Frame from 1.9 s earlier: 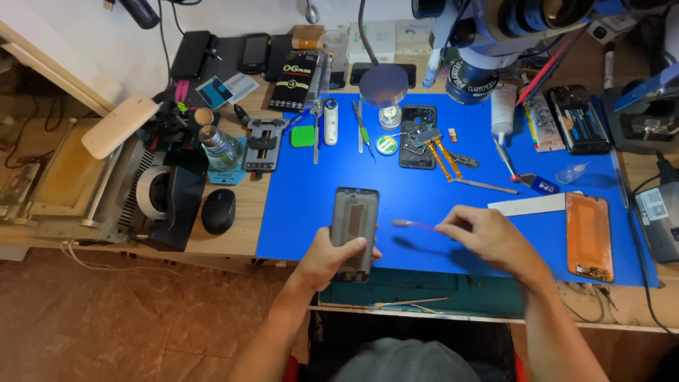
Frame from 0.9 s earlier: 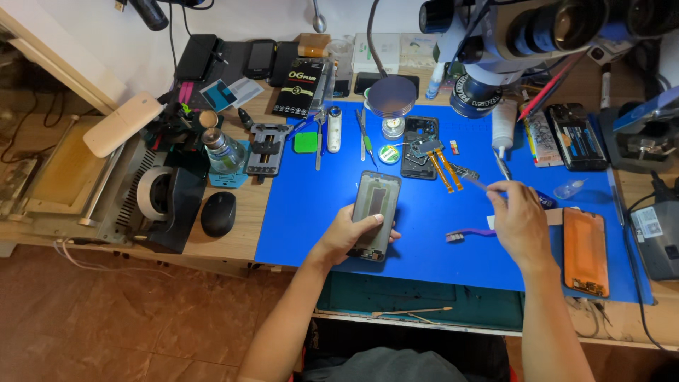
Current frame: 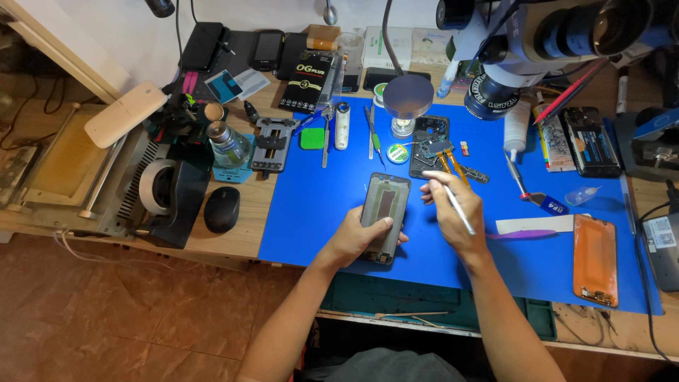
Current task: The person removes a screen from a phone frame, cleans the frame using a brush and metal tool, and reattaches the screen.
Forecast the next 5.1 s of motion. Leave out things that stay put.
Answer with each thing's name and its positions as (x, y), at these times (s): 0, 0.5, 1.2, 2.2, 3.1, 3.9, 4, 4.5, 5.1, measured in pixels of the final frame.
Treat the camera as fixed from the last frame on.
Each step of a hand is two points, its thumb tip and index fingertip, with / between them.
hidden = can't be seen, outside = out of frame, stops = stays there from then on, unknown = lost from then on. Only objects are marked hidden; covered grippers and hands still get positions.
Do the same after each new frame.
silver metal scraping tool: (455, 206) (435, 201) (459, 212) (451, 198) stops
left hand: (395, 219)/(396, 217) (403, 225)/(399, 225) (401, 229)/(404, 232) (389, 222)/(391, 206) (390, 222)/(391, 205) (400, 229)/(399, 210) (402, 229)/(398, 207) stops
right hand: (433, 181)/(424, 174) (412, 181)/(409, 182) (426, 180)/(429, 204) (421, 192)/(419, 184) (419, 196)/(419, 191) stops

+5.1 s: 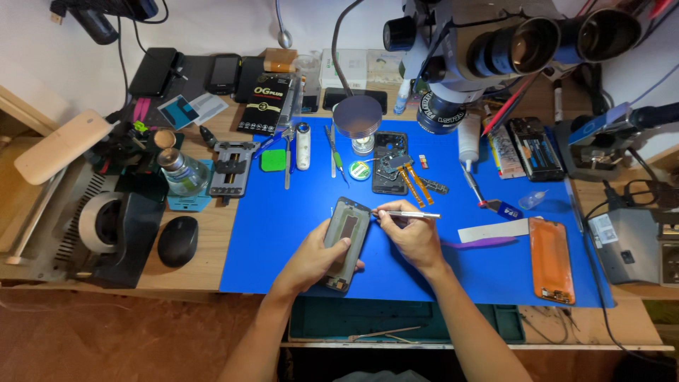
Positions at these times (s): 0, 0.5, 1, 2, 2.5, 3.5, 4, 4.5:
silver metal scraping tool: (406, 214) (404, 214) (404, 213) (407, 214) (420, 224) (400, 224) (385, 226) (399, 220)
left hand: (366, 245)/(359, 221) (364, 244)/(360, 222) (350, 237)/(354, 223) (365, 246)/(360, 223) (364, 246)/(361, 225) (357, 244)/(356, 224) (363, 248)/(361, 231) (352, 242)/(353, 228)
right hand: (380, 212)/(377, 206) (378, 212)/(376, 205) (379, 213)/(374, 208) (379, 214)/(377, 211) (394, 201)/(385, 195) (379, 200)/(389, 209) (367, 207)/(369, 206) (368, 206)/(380, 212)

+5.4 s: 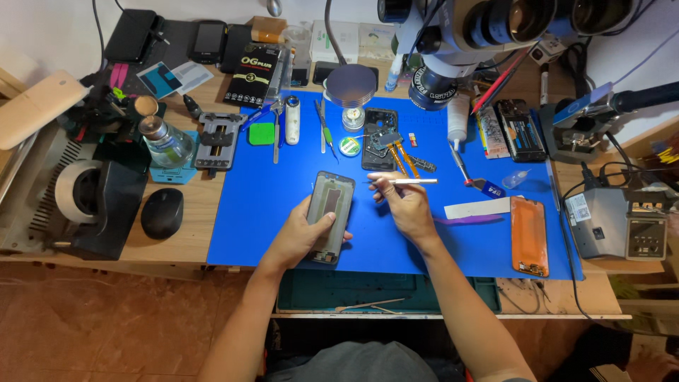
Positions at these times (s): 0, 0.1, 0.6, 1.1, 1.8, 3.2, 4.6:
silver metal scraping tool: (403, 181) (398, 188) (393, 195) (370, 221) (369, 226) (371, 234) (373, 232)
left hand: (336, 214)/(338, 202) (336, 214)/(338, 202) (340, 213)/(341, 201) (340, 201)/(335, 187) (345, 202)/(336, 186) (338, 202)/(334, 193) (339, 202)/(334, 193)
right hand: (380, 179)/(372, 176) (370, 187)/(366, 180) (366, 192)/(362, 185) (353, 205)/(353, 189) (354, 208)/(350, 189) stops

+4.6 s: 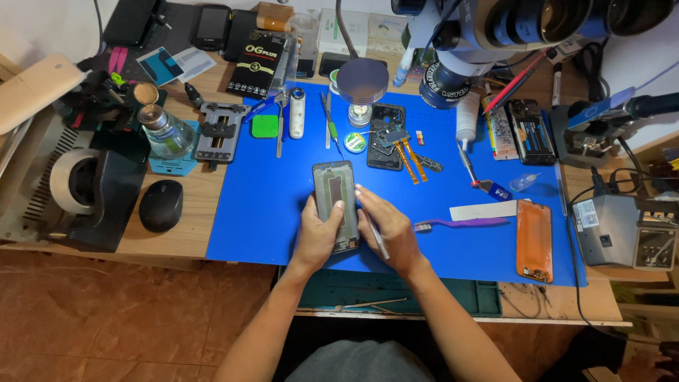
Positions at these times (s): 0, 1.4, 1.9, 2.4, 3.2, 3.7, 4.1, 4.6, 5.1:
silver metal scraping tool: (376, 233) (391, 227) (392, 203) (390, 199) (392, 198) (393, 194) (394, 200) (396, 217) (394, 200)
left hand: (341, 200)/(336, 190) (344, 203)/(339, 193) (347, 205)/(346, 201) stops
right hand: (358, 210)/(351, 191) (368, 211)/(362, 203) (368, 188)/(362, 177) (368, 186)/(361, 178) (366, 187)/(361, 169) (367, 181)/(360, 168) (369, 190)/(363, 181) (371, 208)/(363, 201) (369, 189)/(362, 182)

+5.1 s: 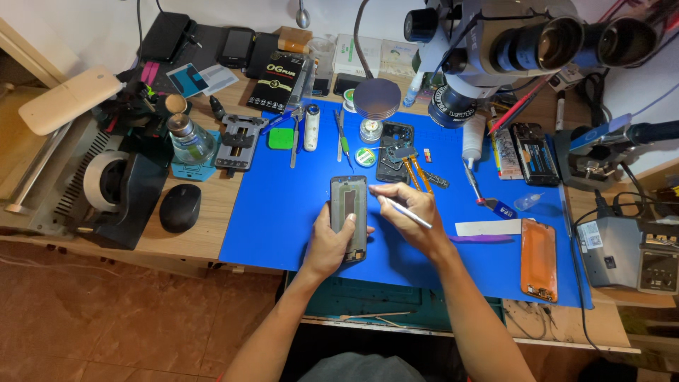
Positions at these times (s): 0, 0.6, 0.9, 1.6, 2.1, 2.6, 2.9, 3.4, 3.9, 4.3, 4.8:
silver metal scraping tool: (403, 210) (404, 203) (407, 206) (406, 210) (407, 208) (407, 208) (406, 208) (405, 211) (404, 217) (409, 211) (395, 198)
right hand: (379, 199)/(373, 192) (379, 191)/(372, 183) (383, 197)/(375, 190) (380, 199)/(374, 192) (380, 198)/(374, 191) (380, 202)/(374, 196) (380, 202)/(374, 195) (380, 204)/(373, 197) (380, 216)/(372, 212) (382, 200)/(374, 191) (366, 202)/(373, 191)

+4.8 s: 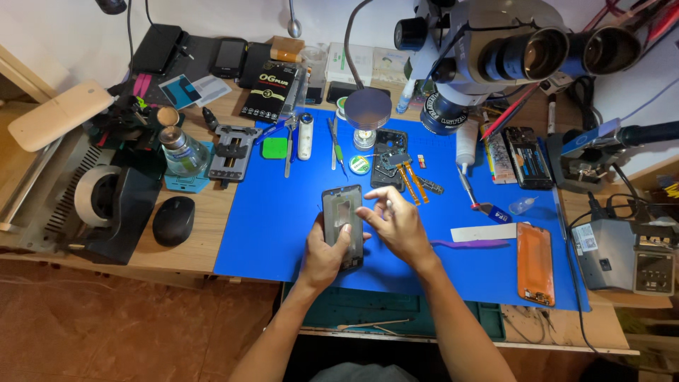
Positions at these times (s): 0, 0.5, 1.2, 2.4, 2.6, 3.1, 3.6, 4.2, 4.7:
gray phone frame: (343, 227) (346, 227) (317, 212) (342, 228) (339, 225) (347, 225) (355, 228) (359, 223) (358, 217)
purple toothbrush: (462, 244) (462, 244) (460, 244) (419, 204) (436, 199) (419, 220) (418, 228) (417, 220) (417, 220)
silver metal scraping tool: (388, 207) (368, 219) (391, 240) stops
left hand: (357, 223)/(354, 218) (356, 224)/(347, 219) (331, 207)/(322, 199) (350, 221)/(349, 215) (348, 220)/(349, 212) (360, 221)/(358, 209) (365, 221)/(364, 208) (369, 223)/(365, 214) (361, 222)/(356, 226)
right hand: (359, 211)/(366, 199) (362, 199)/(371, 211) (432, 257)/(435, 241) (405, 199)/(397, 205) (412, 192)/(407, 191) (397, 218)/(389, 218) (393, 231)/(389, 231) (383, 210)/(385, 203) (384, 206)/(387, 210)

